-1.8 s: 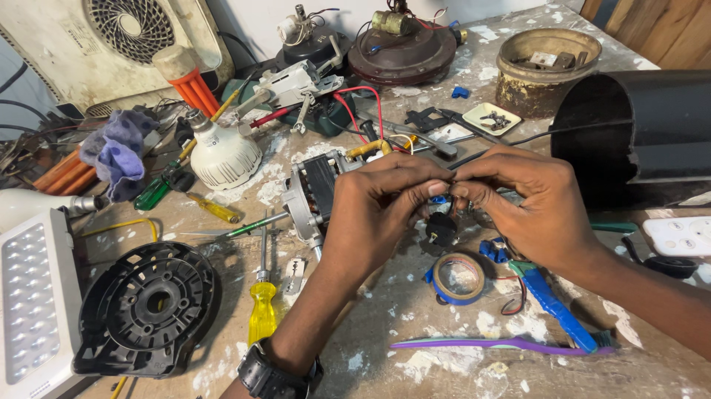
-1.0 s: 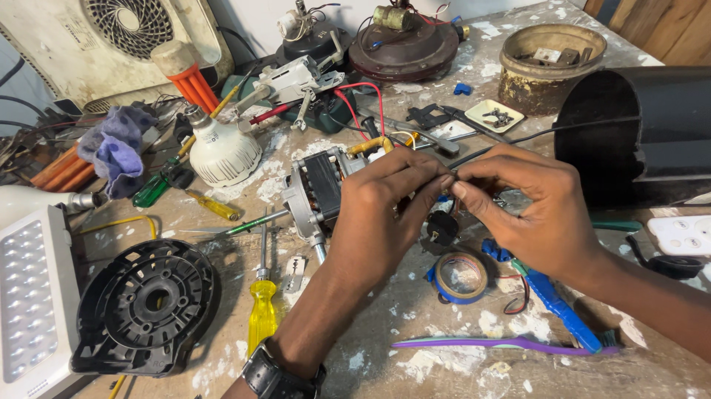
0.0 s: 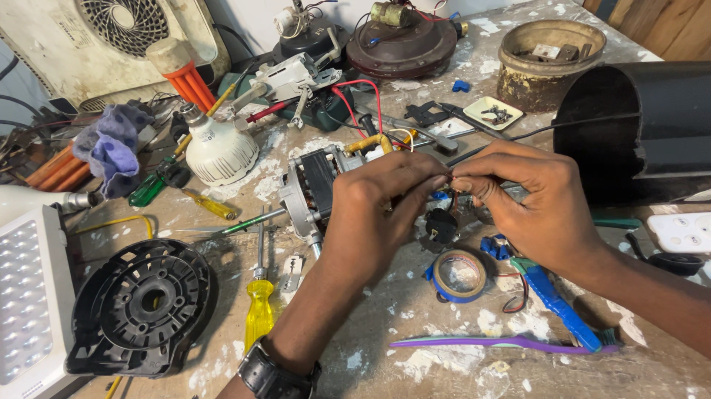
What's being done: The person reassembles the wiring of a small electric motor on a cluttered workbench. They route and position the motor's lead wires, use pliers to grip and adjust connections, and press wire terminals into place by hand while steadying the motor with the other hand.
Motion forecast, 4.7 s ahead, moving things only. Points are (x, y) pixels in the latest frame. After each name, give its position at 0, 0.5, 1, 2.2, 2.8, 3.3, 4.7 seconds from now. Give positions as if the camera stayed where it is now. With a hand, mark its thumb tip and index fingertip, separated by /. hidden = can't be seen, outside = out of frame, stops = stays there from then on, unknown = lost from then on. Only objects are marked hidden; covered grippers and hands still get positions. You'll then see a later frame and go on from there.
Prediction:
black rotary switch with red lead wires: (441, 222) (442, 221) (440, 223) (448, 217) (457, 187) (444, 220) (451, 220)
black power cable: (532, 133) (532, 133) (531, 134) (540, 129) (545, 127) (547, 131) (536, 129)
left hand: (438, 186)/(441, 168) (435, 180)/(443, 169) (434, 186)/(440, 173) (438, 172)/(442, 149) (454, 199)/(446, 159) (431, 174)/(436, 155) (454, 174)/(456, 157)
right hand: (464, 183)/(456, 173) (464, 184)/(457, 174) (461, 186)/(457, 176) (466, 177)/(464, 159) (474, 167)/(468, 148) (475, 170)/(467, 152) (484, 173)/(474, 158)

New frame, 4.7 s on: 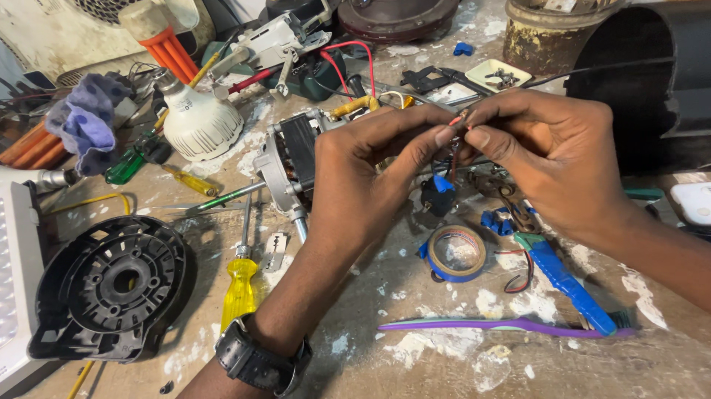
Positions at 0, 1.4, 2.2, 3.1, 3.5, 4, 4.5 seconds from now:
black rotary switch with red lead wires: (440, 192) (433, 199) (438, 204) stops
black power cable: (539, 81) hidden (477, 121) (463, 109) stops
left hand: (442, 137)/(445, 118) (446, 148)/(451, 116) (455, 152)/(467, 125) (459, 149)/(469, 136) (464, 154)/(471, 140) (465, 156)/(469, 142) (469, 155)/(472, 137)
right hand: (478, 137)/(467, 121) (468, 140)/(477, 107) (504, 139)/(491, 122) (510, 145)/(480, 128) (494, 147)/(488, 130) (502, 153)/(485, 141) (498, 137)/(490, 122)

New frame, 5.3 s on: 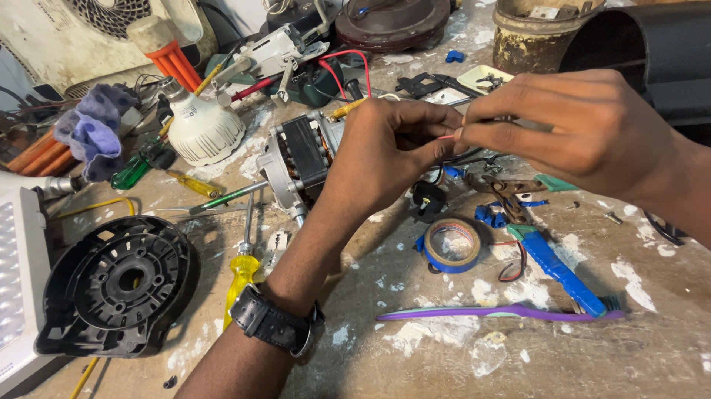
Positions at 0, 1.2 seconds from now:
black power cable: (460, 104) (458, 120)
left hand: (455, 145)/(460, 124) (445, 151)/(453, 143)

